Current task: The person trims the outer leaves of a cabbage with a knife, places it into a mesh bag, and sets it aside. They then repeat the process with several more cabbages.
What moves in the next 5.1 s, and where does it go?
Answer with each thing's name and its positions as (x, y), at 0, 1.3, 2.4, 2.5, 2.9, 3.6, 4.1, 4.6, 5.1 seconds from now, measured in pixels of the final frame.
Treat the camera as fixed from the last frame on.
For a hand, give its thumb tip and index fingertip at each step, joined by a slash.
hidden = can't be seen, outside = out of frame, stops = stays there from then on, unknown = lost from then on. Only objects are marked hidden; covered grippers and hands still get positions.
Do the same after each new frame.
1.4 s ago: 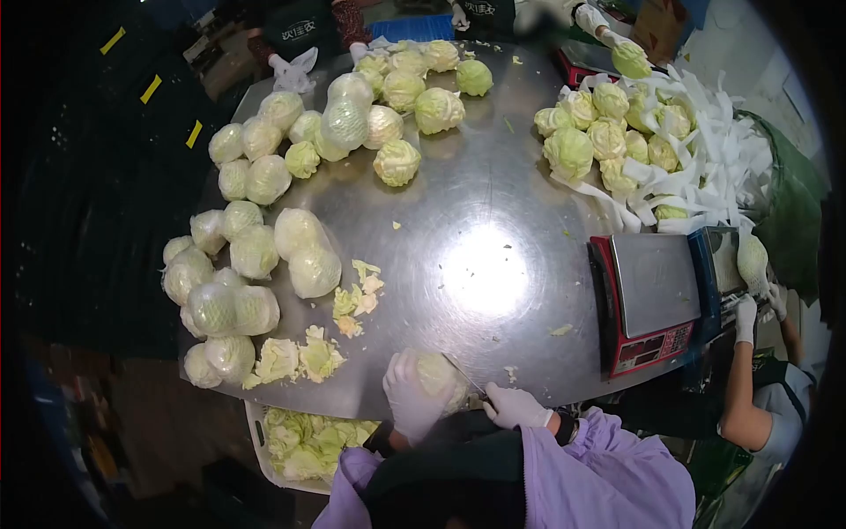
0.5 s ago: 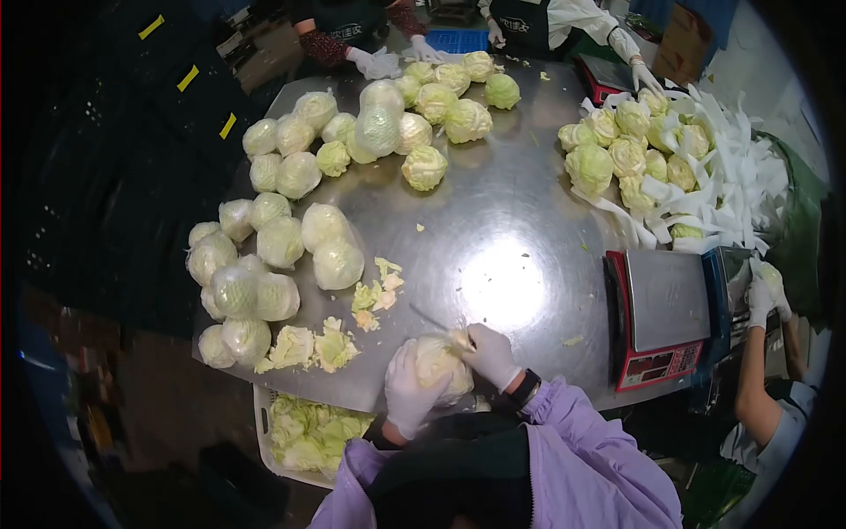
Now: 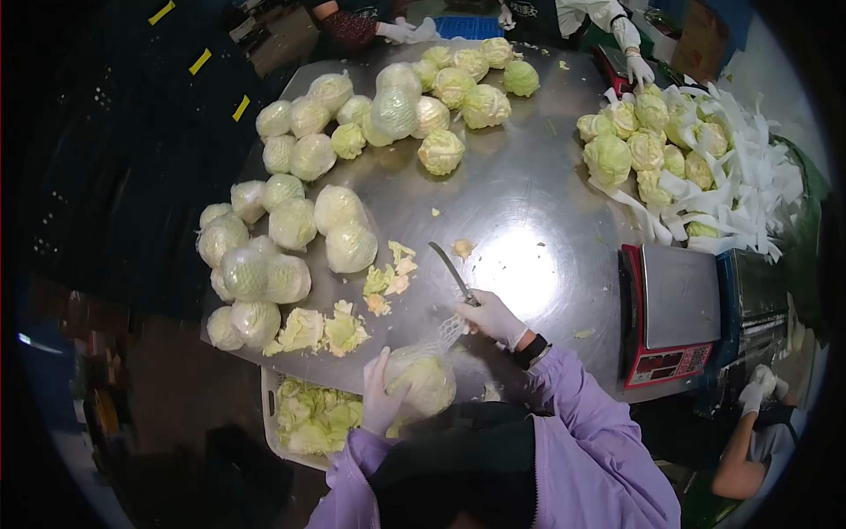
pale green cabbage: (420, 382) (445, 348) (450, 337) (427, 327) (432, 332) (465, 309) stops
curved knife: (463, 287) (475, 334) (493, 305) (471, 324) (450, 335) (508, 295) (515, 297) stops
clear plastic wrap with white mesh: (430, 360) (426, 342) (391, 275) (342, 269) (359, 253) hidden hidden hidden hidden
bunch of cabbage leaf scraps: (321, 329) (321, 329) (321, 329) (321, 329) (321, 329) (302, 403) (296, 417) hidden hidden
left hand: (410, 383)/(390, 351) (405, 335)/(440, 321) (378, 277)/(399, 269) (333, 264)/(349, 252) (381, 255)/(388, 247) (318, 423)/(299, 403) (392, 294)/(385, 295) (330, 382)/(318, 358) (362, 322)/(361, 314)
right hand: (457, 305)/(462, 312) (462, 352)/(459, 328) (469, 336)/(469, 319) (452, 351)/(455, 320) (434, 348)/(439, 312) (490, 305)/(486, 294) (501, 308)/(493, 299) stops

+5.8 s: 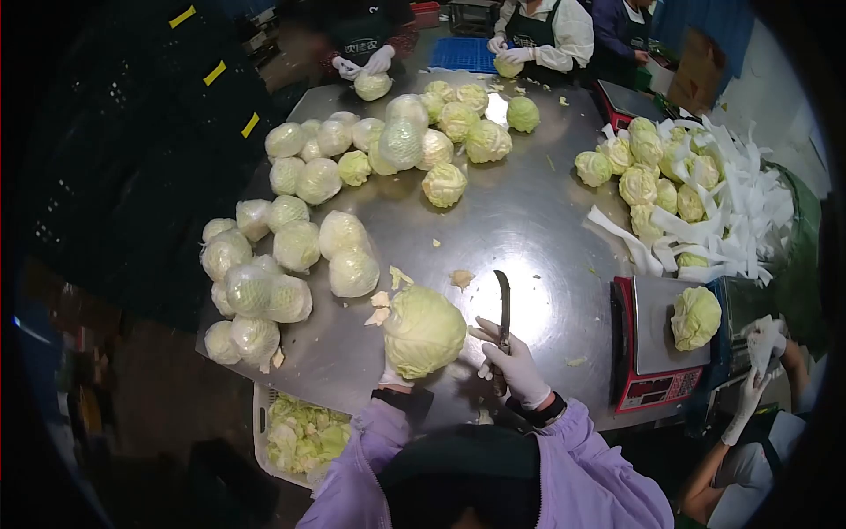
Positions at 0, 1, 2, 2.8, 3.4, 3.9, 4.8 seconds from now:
pale green cabbage: (424, 331) (449, 350) (440, 363) (419, 369) (388, 368) (387, 376) (496, 312)
curved knife: (505, 328) (470, 340) (484, 350) (483, 332) (470, 325) (450, 330) (523, 311)
crumpled outer cabbage leaves: hidden hidden (475, 362) (467, 355) (451, 344) (467, 348) (467, 348)
left hand: (393, 317)/(421, 305) (471, 367)/(438, 332) (446, 381)/(411, 346) (419, 386)/(387, 348) (388, 377)/(352, 350) (412, 380)/(404, 353) (427, 334)/(446, 325)
right hand: (483, 350)/(480, 324) (475, 351)/(479, 334) (471, 351)/(481, 324) (470, 348)/(470, 341) (456, 341)/(464, 317) (443, 347)/(437, 331) (531, 310)/(496, 298)

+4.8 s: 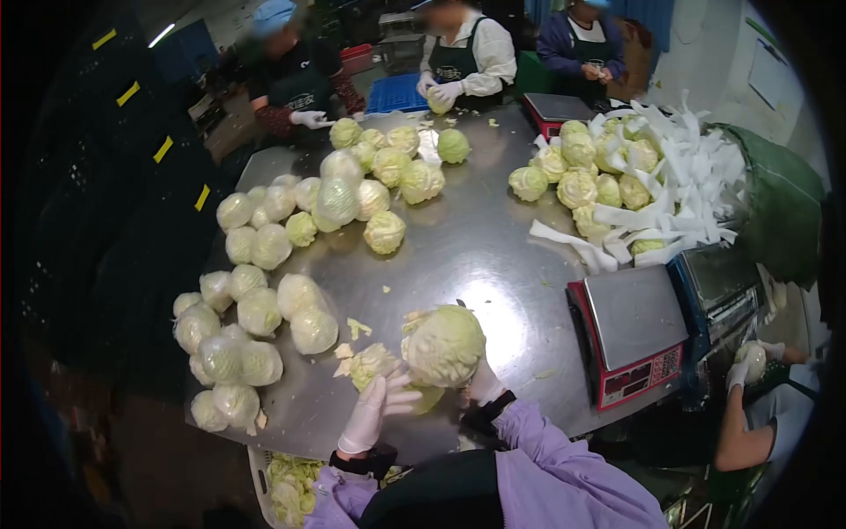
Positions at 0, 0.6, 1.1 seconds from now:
pale green cabbage: (443, 345) (533, 270) (544, 201)
curved knife: (477, 338) (514, 319) (471, 349)
large outer cabbage leaf: (373, 366) (340, 398) hidden
crumpled outer cabbage leaves: (423, 394) (392, 400) hidden
left hand: (379, 376)/(400, 366) (408, 398)/(386, 363) (290, 415)/(259, 400)
right hand: (480, 336)/(446, 331) (546, 300)/(519, 297) (465, 342)/(453, 344)

